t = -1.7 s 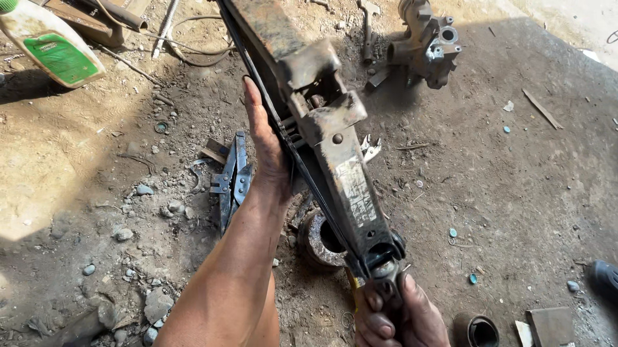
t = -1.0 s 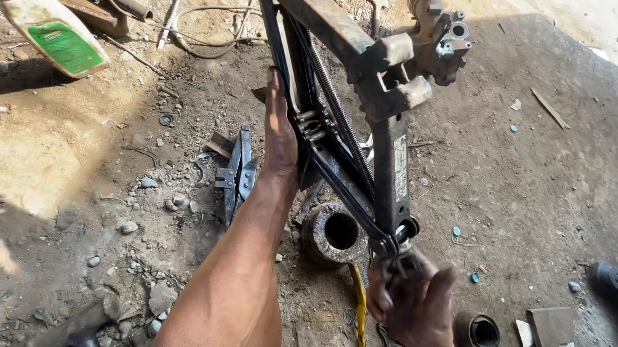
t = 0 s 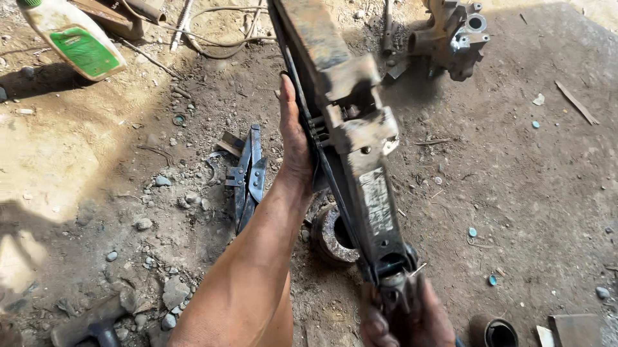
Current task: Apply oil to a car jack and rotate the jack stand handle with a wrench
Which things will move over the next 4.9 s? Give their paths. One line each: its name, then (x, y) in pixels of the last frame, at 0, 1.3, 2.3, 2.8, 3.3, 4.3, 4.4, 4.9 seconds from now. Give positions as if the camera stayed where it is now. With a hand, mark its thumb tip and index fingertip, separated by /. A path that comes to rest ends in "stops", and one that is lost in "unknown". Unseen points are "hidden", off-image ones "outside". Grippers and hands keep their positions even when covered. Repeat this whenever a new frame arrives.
rusty black scissor jack: (342, 123) (340, 124) (322, 131) (357, 114) (350, 123) (336, 121) (336, 119) (346, 128)
left hand: (282, 82)/(341, 67) (269, 82)/(300, 60) (267, 91)/(298, 65) (281, 89)/(314, 83) (278, 86)/(294, 66) (269, 79)/(322, 72) (267, 80)/(315, 73) (270, 96)/(274, 66)
right hand: (426, 281)/(369, 298) (374, 292)/(394, 287) (405, 304)/(369, 321) (379, 272)/(397, 267) (403, 294)/(381, 307) (398, 291)/(375, 297) (405, 294)/(382, 303) (370, 275)/(385, 278)

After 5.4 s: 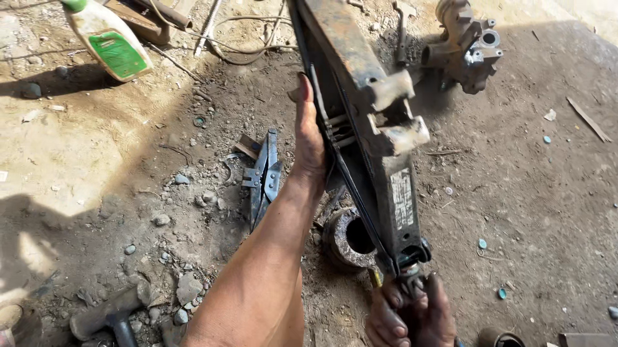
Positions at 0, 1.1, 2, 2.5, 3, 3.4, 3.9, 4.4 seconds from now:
rusty black scissor jack: (369, 125) (357, 122) (379, 133) (372, 146) (369, 142) (368, 148) (356, 136) (357, 137)
left hand: (302, 85)/(347, 69) (301, 86)/(340, 87) (325, 97)/(353, 93) (318, 96)/(330, 94) (325, 95)/(362, 91) (326, 96)/(353, 76) (311, 99)/(349, 88) (295, 96)/(308, 88)
right hand: (439, 288)/(398, 309) (447, 300)/(394, 292) (409, 288)/(401, 274) (403, 308)/(385, 301) (432, 289)/(415, 285) (415, 308)/(405, 318) (435, 291)/(404, 309) (400, 281)/(429, 276)

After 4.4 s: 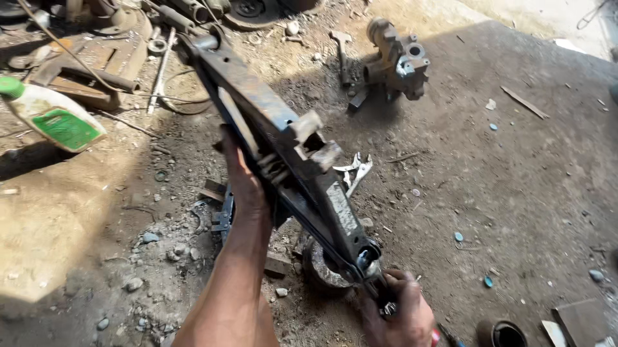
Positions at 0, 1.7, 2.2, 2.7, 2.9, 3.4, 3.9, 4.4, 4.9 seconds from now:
rusty black scissor jack: (295, 162) (309, 156) (309, 152) (299, 156) (296, 156) (310, 154) (317, 155) (307, 155) (307, 156)
left hand: (224, 136)/(245, 124) (260, 145)/(258, 120) (241, 140)/(251, 121) (234, 129)/(257, 112) (232, 132)/(252, 115) (241, 129)/(280, 119) (220, 128)/(278, 130) (227, 125)/(272, 125) (228, 124)/(286, 109)

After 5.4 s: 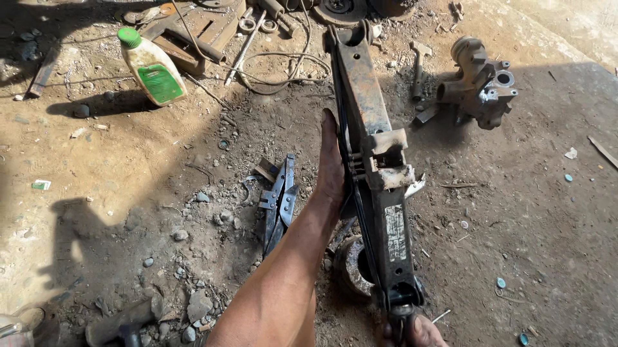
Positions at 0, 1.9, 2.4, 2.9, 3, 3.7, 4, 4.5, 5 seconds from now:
rusty black scissor jack: (379, 166) (357, 177) (360, 160) (390, 185) (390, 185) (398, 181) (407, 196) (394, 208) (409, 198)
left hand: (332, 127)/(333, 112) (327, 126)/(378, 118) (333, 119)/(389, 123) (399, 167)/(375, 141) (401, 167)/(385, 131) (373, 150)/(378, 165) (372, 145)/(406, 138) (385, 151)/(429, 161) (376, 149)/(394, 157)

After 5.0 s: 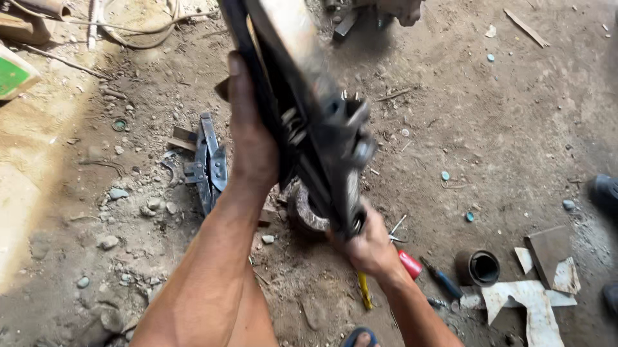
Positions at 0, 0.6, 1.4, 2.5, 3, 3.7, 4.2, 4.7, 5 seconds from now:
rusty black scissor jack: (314, 120) (319, 105) (291, 121) (318, 102) (288, 144) (339, 121) (292, 103) (262, 95) (256, 90)
left hand: (234, 68)/(272, 73) (249, 59)/(277, 76) (272, 60)/(285, 49) (254, 79)/(264, 62) (259, 73)/(337, 78) (318, 77)/(312, 118) (243, 45)/(288, 68) (170, 35)/(225, 21) (157, 43)/(226, 30)
right hand: (330, 238)/(336, 227) (353, 225)/(365, 209) (351, 228)/(326, 236) (353, 204)/(356, 182) (345, 280)/(337, 278) (320, 246)/(335, 250) (347, 223)/(364, 215) (352, 244)/(369, 208) (371, 220)/(374, 233)

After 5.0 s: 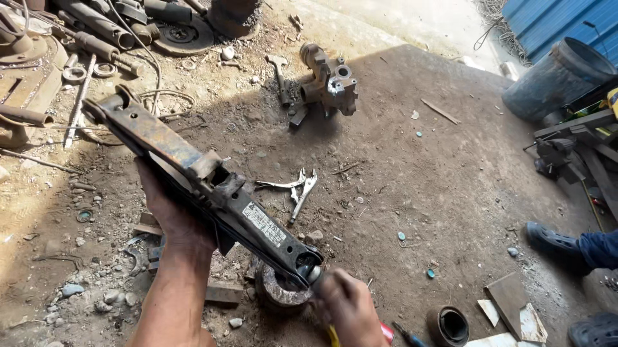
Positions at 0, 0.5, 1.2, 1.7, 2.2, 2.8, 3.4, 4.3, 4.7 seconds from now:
rusty black scissor jack: (212, 188) (200, 187) (209, 188) (198, 207) (205, 191) (209, 187) (211, 184) (216, 184) (207, 202)
left hand: (136, 164)/(190, 148) (122, 169)/(180, 171) (136, 160)/(179, 169) (130, 174)/(205, 157) (129, 162)/(178, 163) (134, 157)/(189, 159) (142, 161)/(191, 158) (143, 156)/(192, 152) (142, 182)/(184, 154)
right hand: (318, 285)/(322, 298) (321, 294)/(331, 273) (326, 308)/(334, 278) (326, 301)/(310, 316) (324, 313)/(314, 305) (313, 300)/(321, 283) (310, 308)/(326, 277) (328, 302)/(329, 282) (319, 310)/(319, 284)

